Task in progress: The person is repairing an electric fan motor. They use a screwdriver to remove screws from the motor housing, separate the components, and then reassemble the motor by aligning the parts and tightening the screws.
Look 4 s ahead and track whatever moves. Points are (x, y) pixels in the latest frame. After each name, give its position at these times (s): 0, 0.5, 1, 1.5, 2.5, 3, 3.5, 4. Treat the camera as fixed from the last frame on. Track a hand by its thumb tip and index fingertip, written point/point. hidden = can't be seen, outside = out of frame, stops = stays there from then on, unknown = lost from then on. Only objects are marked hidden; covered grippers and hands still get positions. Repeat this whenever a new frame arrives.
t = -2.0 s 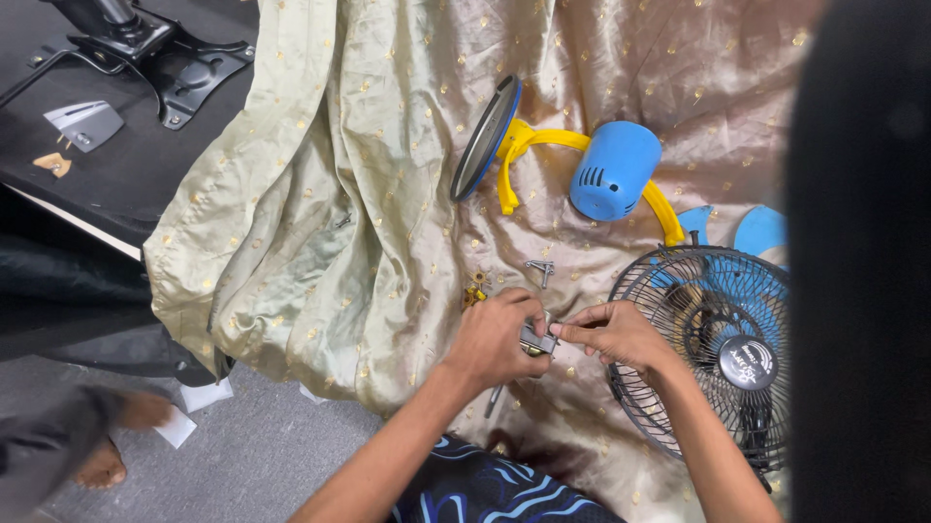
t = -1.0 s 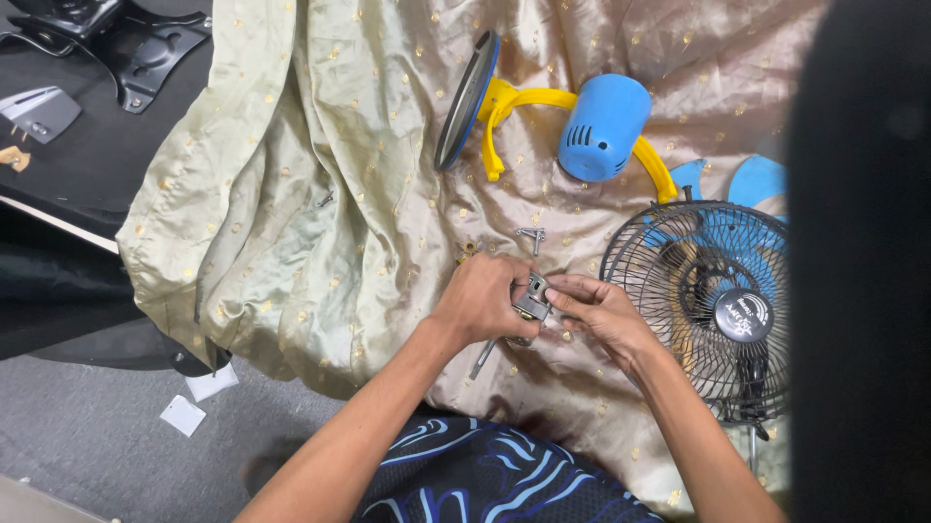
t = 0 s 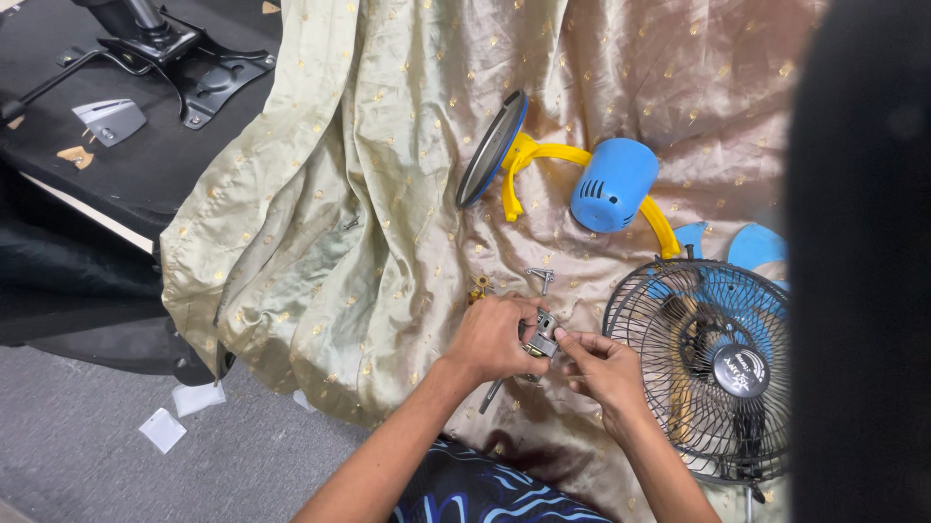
left hand: (538, 360)/(511, 344) (540, 361)/(515, 346) (540, 364)/(518, 350) (543, 365)/(525, 346) (548, 364)/(535, 317) (545, 363)/(528, 330) (548, 366)/(529, 345) (542, 361)/(530, 350)
right hand: (561, 336)/(561, 345) (565, 336)/(563, 340) (566, 339)/(571, 334) (565, 333)/(567, 340) (556, 338)/(555, 334) (558, 334)/(555, 332) (553, 335)/(555, 330) (561, 344)/(566, 322)

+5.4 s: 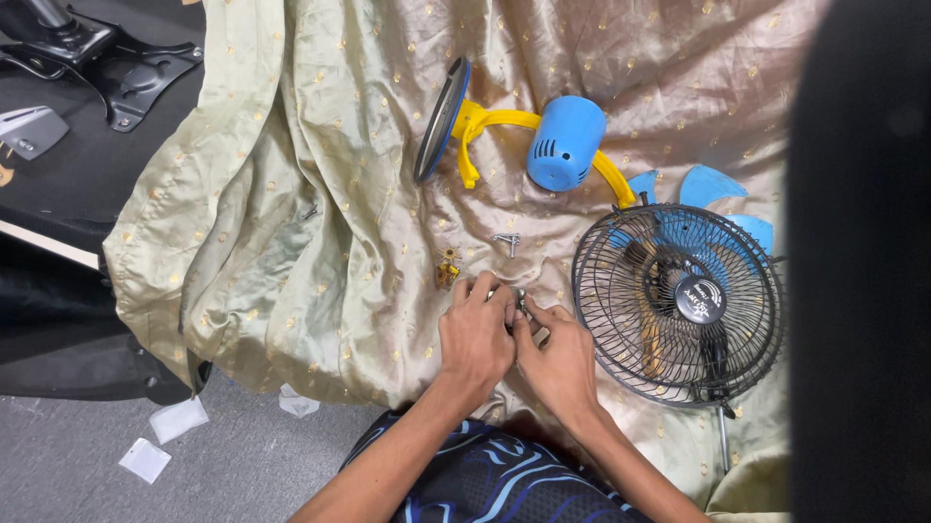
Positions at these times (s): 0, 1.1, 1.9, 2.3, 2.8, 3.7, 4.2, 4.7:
thin silver screw: hidden hidden (530, 323) (555, 303) hidden hidden hidden hidden
left hand: (512, 316)/(505, 319) (521, 326)/(512, 310) (519, 335)/(485, 311) (516, 343)/(494, 316) (531, 315)/(516, 296) (534, 324)/(515, 302) stops
right hand: (518, 321)/(527, 296) (516, 331)/(529, 304) (528, 336)/(528, 319) (543, 310)/(542, 305) (538, 296)/(542, 291) (537, 295)/(538, 296) stops

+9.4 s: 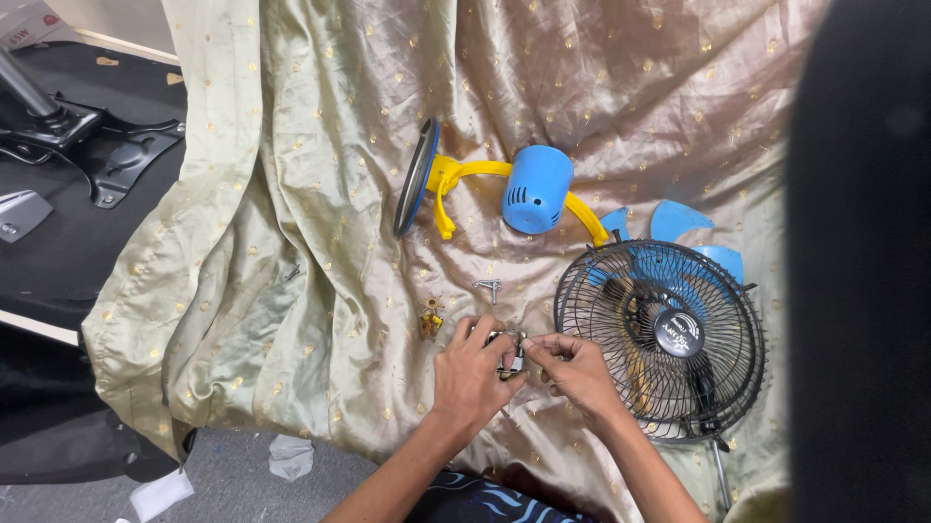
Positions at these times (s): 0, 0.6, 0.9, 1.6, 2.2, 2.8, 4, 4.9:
left hand: (520, 377)/(502, 365) (527, 374)/(509, 360) (526, 370)/(509, 358) (517, 357)/(506, 342) (522, 355)/(506, 341) (526, 356)/(504, 342) (526, 350)/(506, 324) (524, 365)/(506, 337)
right hand: (527, 346)/(526, 349) (523, 340)/(527, 345) (526, 340)/(527, 345) (520, 358)/(541, 323) (521, 354)/(524, 329) (530, 366)/(536, 336) (518, 363)/(511, 350) (519, 374)/(507, 357)

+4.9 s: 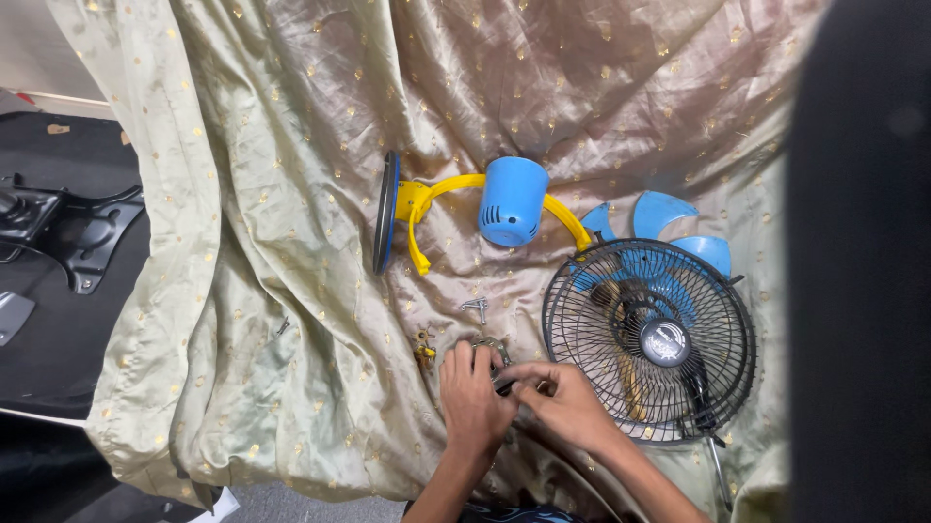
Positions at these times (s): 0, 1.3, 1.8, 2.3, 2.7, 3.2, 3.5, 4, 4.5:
left hand: (519, 384)/(496, 362) (519, 374)/(488, 354) (515, 379)/(492, 358) (511, 377)/(493, 357) (510, 379)/(483, 355) (512, 378)/(478, 354) (511, 378)/(484, 355) stops
right hand: (517, 390)/(503, 372) (511, 394)/(503, 354) (515, 390)/(510, 364) (499, 388)/(491, 380) (507, 390)/(509, 357) (497, 401)/(507, 357) (500, 397)/(512, 357) (494, 393)/(507, 358) (516, 364)/(515, 350)

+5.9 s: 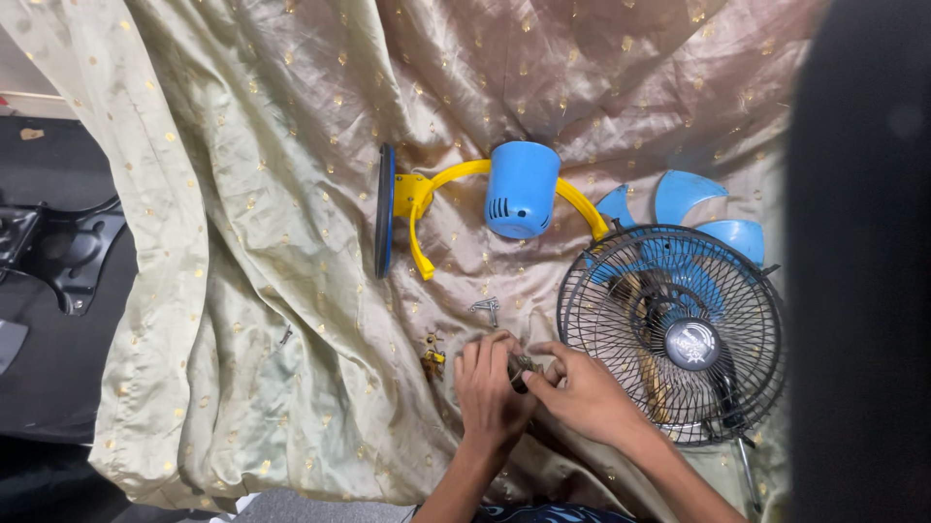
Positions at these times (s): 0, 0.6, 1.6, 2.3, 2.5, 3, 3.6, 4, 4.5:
metal fan motor with shaft: (519, 372) (520, 370) (544, 387) (543, 389) (535, 389) (520, 378) (519, 372) (512, 384) (512, 384)
left hand: (532, 374)/(516, 349) (542, 379)/(508, 343) (563, 385)/(531, 356) (548, 394)/(530, 356) (558, 397)/(524, 353) (534, 378)/(511, 343) (555, 389)/(520, 342) (526, 348)/(497, 296) (486, 332)/(474, 293)
right hand: (529, 382)/(533, 354) (554, 378)/(541, 356) (548, 409)/(545, 383) (550, 402)/(549, 354) (539, 432)/(528, 374) (529, 395)/(530, 343) (513, 385)/(531, 390) (518, 298)/(518, 295) (490, 303)/(491, 289)

